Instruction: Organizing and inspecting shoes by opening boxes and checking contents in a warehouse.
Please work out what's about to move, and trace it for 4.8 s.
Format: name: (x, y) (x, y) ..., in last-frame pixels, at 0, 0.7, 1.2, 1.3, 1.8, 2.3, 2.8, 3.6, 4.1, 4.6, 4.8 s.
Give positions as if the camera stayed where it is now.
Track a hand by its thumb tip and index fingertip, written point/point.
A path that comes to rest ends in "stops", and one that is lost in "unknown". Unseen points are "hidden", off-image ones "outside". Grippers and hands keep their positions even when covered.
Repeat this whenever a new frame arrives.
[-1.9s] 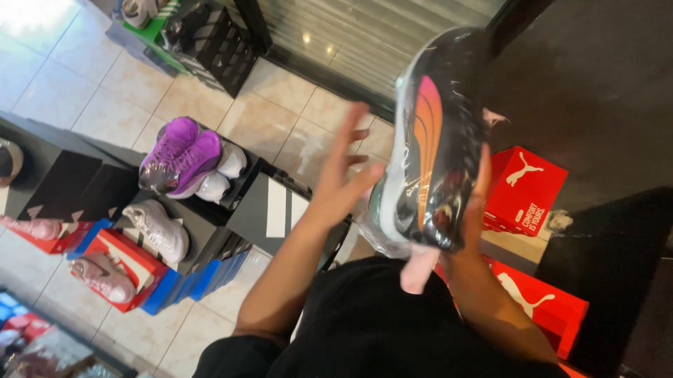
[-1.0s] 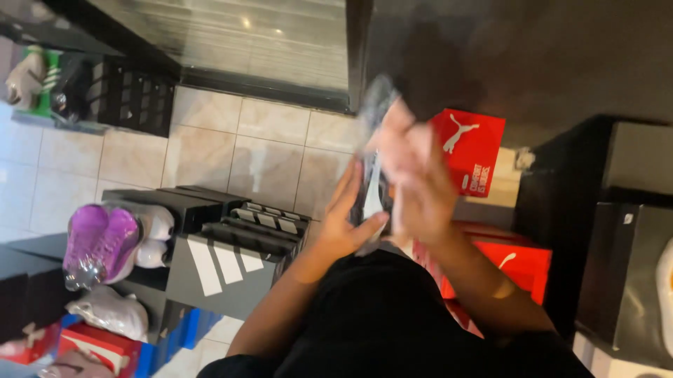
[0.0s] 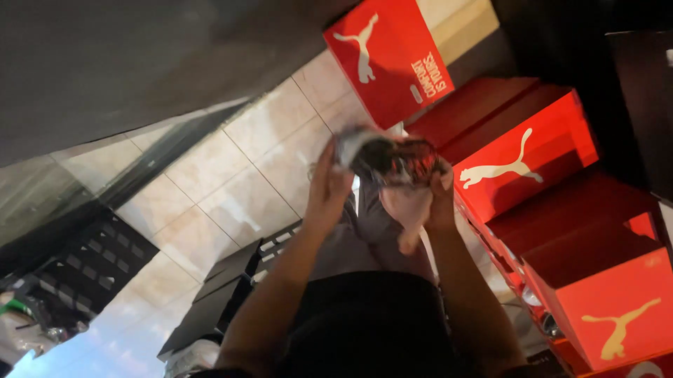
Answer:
black plastic-wrapped Puma sneaker: (389, 160) (391, 78) (391, 71) (389, 62) stops
pink cloth: (408, 210) (403, 147) (410, 153) (414, 150) (377, 174) (234, 368) outside outside outside outside outside
left hand: (351, 176)/(335, 144) (375, 26)/(367, 21) (383, 43)/(353, 20) (373, 58)/(349, 39) (365, 188)/(354, 164) outside/(217, 370) outside outside outside outside outside
right hand: (437, 176)/(437, 163) (410, 121)/(419, 115) (419, 125)/(432, 112) (426, 125)/(437, 115) (373, 174)/(382, 148) (250, 376)/(225, 345) outside outside outside outside outside

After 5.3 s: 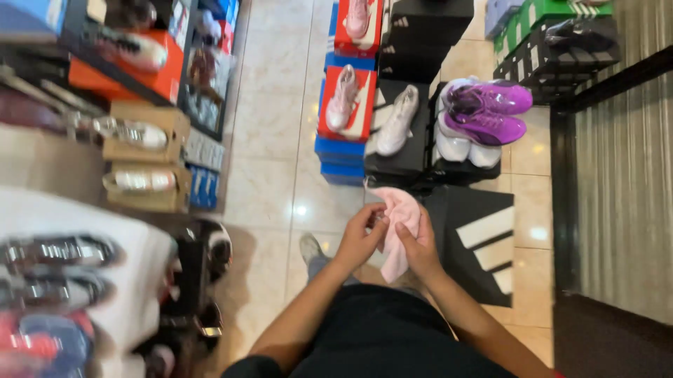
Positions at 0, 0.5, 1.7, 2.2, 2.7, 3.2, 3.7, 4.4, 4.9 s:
pink cloth: (397, 226) (364, 186) (336, 164) (326, 154) (332, 153) (418, 264) (446, 300) (437, 281) (395, 233)
red Nike shoebox: (347, 103) (347, 103) (351, 102) (351, 111) (360, 94) (469, 207) (492, 247) (482, 216) (430, 162)
pale pink Nike sneaker: (342, 99) (342, 99) (342, 99) (342, 105) (353, 88) (463, 200) (498, 249) (485, 220) (432, 166)
left hand: (387, 222)/(387, 210) (322, 157)/(325, 155) (336, 81)/(337, 67) (338, 88)/(343, 80) (349, 60)/(355, 52) (459, 167)/(468, 156) (482, 212)/(488, 199) (464, 185)/(464, 174) (408, 135)/(407, 127)
right hand: (393, 227)/(403, 204) (366, 182)/(381, 169) (346, 162)/(359, 159) (347, 135)/(345, 143) (357, 132)/(355, 142) (452, 249)/(446, 252) (476, 287)/(469, 290) (468, 267)/(463, 272) (426, 216)/(426, 220)

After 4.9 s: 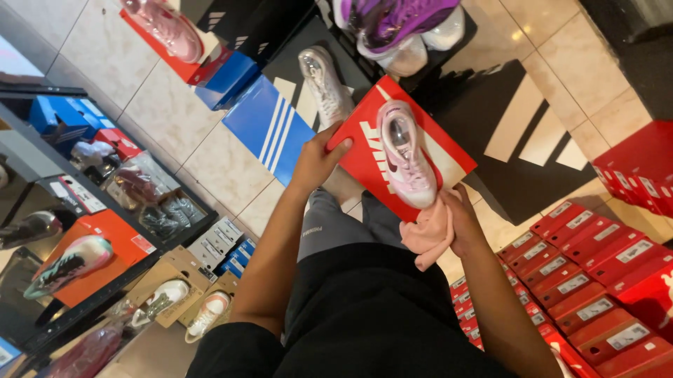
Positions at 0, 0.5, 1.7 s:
pink cloth: (429, 231) (396, 219) (539, 255)
red Nike shoebox: (401, 147) (345, 145) (543, 162)
pale pink Nike sneaker: (407, 153) (349, 148) (544, 161)
left hand: (353, 144)/(343, 125) (299, 140)/(291, 126) (509, 145)/(562, 115)
right hand: (444, 191)/(446, 184) (404, 174)/(399, 174) (584, 243)/(580, 228)

